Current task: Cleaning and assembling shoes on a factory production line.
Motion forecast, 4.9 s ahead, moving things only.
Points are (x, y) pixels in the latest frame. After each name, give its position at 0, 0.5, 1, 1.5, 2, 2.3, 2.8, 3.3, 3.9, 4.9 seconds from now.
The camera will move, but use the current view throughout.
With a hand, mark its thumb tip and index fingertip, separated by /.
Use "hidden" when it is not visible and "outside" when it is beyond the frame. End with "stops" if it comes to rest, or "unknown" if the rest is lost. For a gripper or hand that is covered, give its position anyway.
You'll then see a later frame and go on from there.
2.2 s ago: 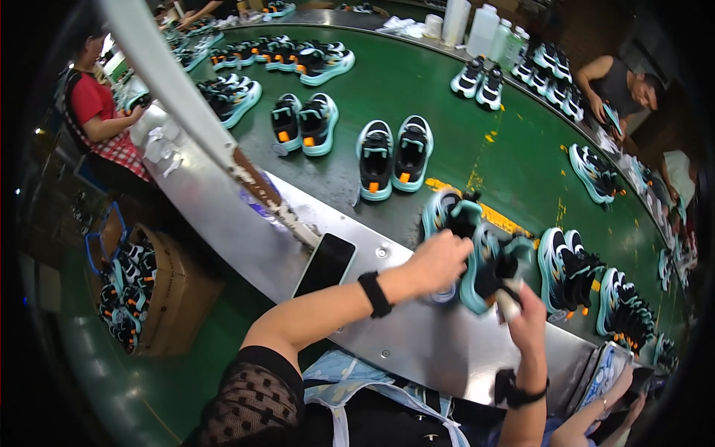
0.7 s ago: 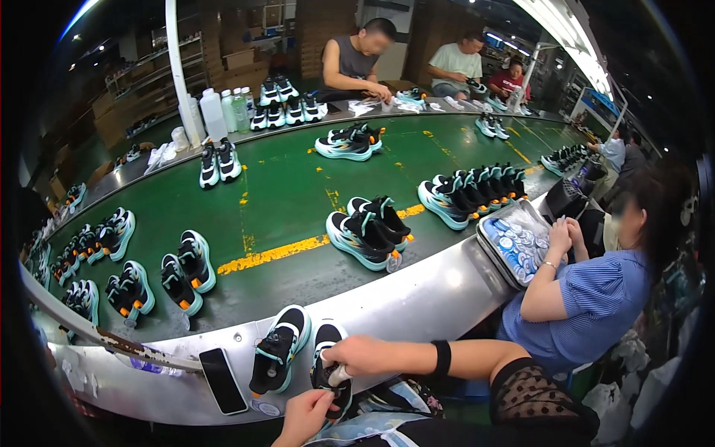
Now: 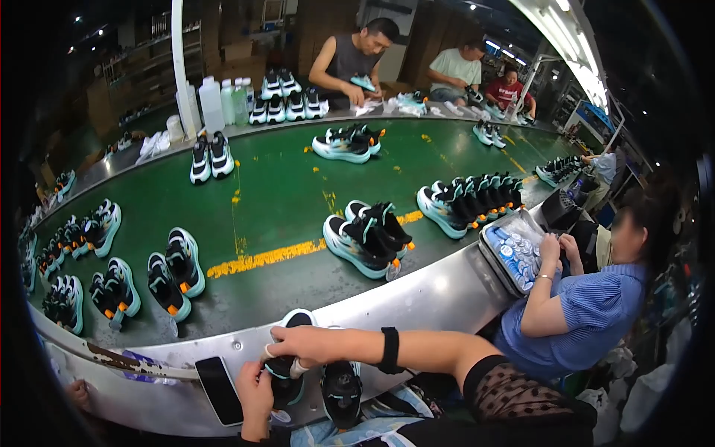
black and mint sneaker: (290, 360) (287, 354) (315, 376) (320, 374) (328, 372) (333, 378) (340, 376) (344, 376) (345, 375) (356, 372)
black and mint sneaker: (341, 391) (341, 391) (364, 371) (367, 369) (374, 368) (372, 370) (380, 370) (383, 370) (385, 362) (402, 373)
left hand: (268, 369)/(267, 361) (297, 371)/(298, 378) (304, 411)/(307, 402) (321, 386)/(319, 374) (337, 384)/(335, 364) (338, 384)/(339, 362) (352, 389)/(351, 362) (356, 391)/(351, 366) (393, 394)/(405, 397) (374, 379)/(361, 360)
right hand: (298, 375)/(270, 358) (303, 361)/(278, 346) (371, 395)/(347, 386) (354, 384)/(361, 368) (378, 387)/(373, 370) (386, 388)/(373, 370) (383, 382)/(381, 362) (385, 355)/(374, 346) (402, 375)/(385, 359) (374, 354)/(356, 336)

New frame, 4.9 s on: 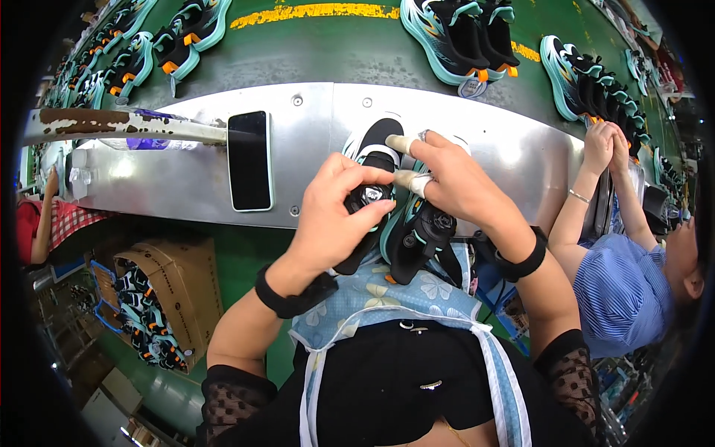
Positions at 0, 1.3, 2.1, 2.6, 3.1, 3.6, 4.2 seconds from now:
black and mint sneaker: (369, 188) (375, 197) (225, 30) stops
black and mint sneaker: (422, 223) (433, 215) (308, 7) stops
black and mint sneaker: (444, 41) (444, 41) (422, 36) (369, 164) stops
black and mint sneaker: (492, 36) (492, 36) (479, 29) (441, 213) (438, 225) (444, 213) (449, 225)
left hand: (385, 210)/(383, 175) (404, 294)/(406, 256) (455, 86)/(448, 72) (338, 242)/(364, 216) (406, 225)/(398, 219) (412, 263)/(430, 257) (435, 271)/(423, 271)
right hand: (404, 176)/(396, 141) (479, 170)/(467, 170) (492, 82)/(496, 64) (459, 309)/(445, 289) (470, 248)/(438, 224) (445, 241)/(428, 210) (462, 259)/(456, 225)

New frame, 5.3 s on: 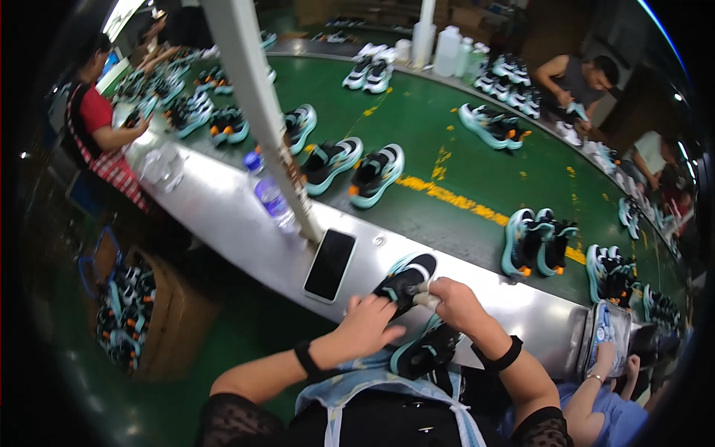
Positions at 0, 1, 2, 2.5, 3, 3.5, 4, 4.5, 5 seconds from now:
black and mint sneaker: (400, 285) (413, 320) (436, 325) (458, 324) (458, 324) (458, 324) (453, 326) (455, 328) (455, 332)
black and mint sneaker: (427, 349) (442, 345) (457, 347) (467, 345) (476, 339) (480, 339) (487, 342) stops
left hand: (394, 329)/(390, 314) (407, 331)/(423, 318) (427, 336)/(447, 314) (429, 341)/(428, 337) (449, 351)/(452, 365) (454, 353)/(458, 366) (450, 338)/(453, 320) (440, 358)/(440, 309) (443, 358)/(443, 315)
right hand: (417, 304)/(417, 286) (434, 353)/(444, 342) (449, 357)/(460, 339) (470, 359)/(474, 331) (461, 364)/(457, 346) (472, 370)/(471, 343) (467, 323)/(462, 304) (447, 346)/(448, 328) (476, 335)/(475, 324)

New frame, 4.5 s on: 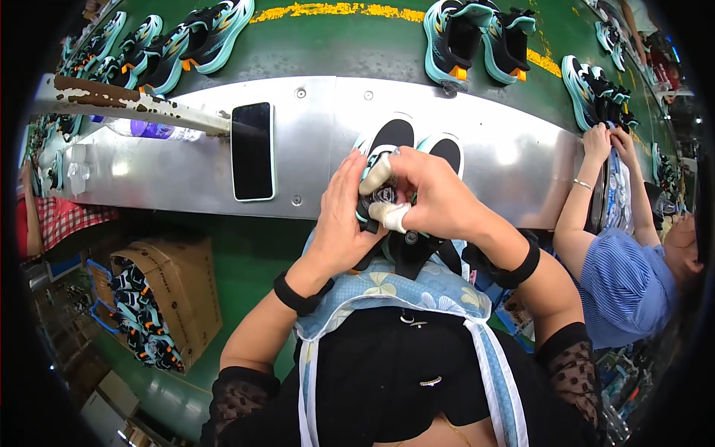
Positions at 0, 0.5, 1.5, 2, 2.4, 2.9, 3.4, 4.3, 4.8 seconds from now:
black and mint sneaker: (382, 184) (388, 189) (305, 26) (289, 22) stops
black and mint sneaker: (425, 207) (425, 207) (380, 43) (340, 18) stops
black and mint sneaker: (450, 42) (450, 42) (450, 42) (429, 46) (374, 156) (374, 156) (374, 156) (397, 158) (408, 162)
black and mint sneaker: (505, 41) (505, 41) (505, 41) (495, 66) (453, 206) (458, 203) (478, 227) (491, 251) (491, 251)
left hand: (386, 223)/(361, 155) (383, 229)/(360, 167) (354, 48)/(346, 50) (454, 74)/(445, 68) (370, 227)/(382, 219) (428, 244)/(431, 241) (443, 225)/(442, 226) (383, 186)/(380, 194) (388, 183)/(391, 187)
right hand: (377, 214)/(371, 186) (420, 189)/(416, 171) (516, 111)/(515, 88) (499, 100)/(503, 87) (448, 302)/(437, 277) (452, 219)/(443, 183) (473, 232)/(468, 207) (428, 187)/(406, 159) (442, 201)/(418, 174)

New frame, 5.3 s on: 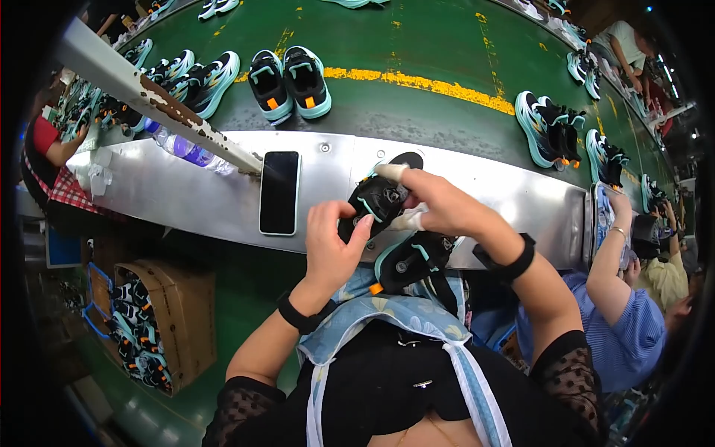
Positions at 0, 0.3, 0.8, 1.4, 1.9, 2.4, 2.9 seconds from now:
black and mint sneaker: (378, 201) (386, 197) (385, 200) (389, 203) (398, 212) (404, 211) (411, 211)
black and mint sneaker: (413, 257) (413, 257) (442, 243) (451, 251) (457, 253) (465, 257) (467, 258)
left hand: (366, 222)/(353, 213) (399, 207)/(402, 192) (403, 213)/(407, 203) (402, 206)/(412, 187) (406, 212)/(417, 195) (418, 214)/(435, 201) (428, 209)/(446, 183)
right hand: (398, 223)/(378, 180) (457, 256)/(442, 222) (447, 265)/(439, 242) (444, 261)/(456, 246) (454, 258)/(465, 242) stops

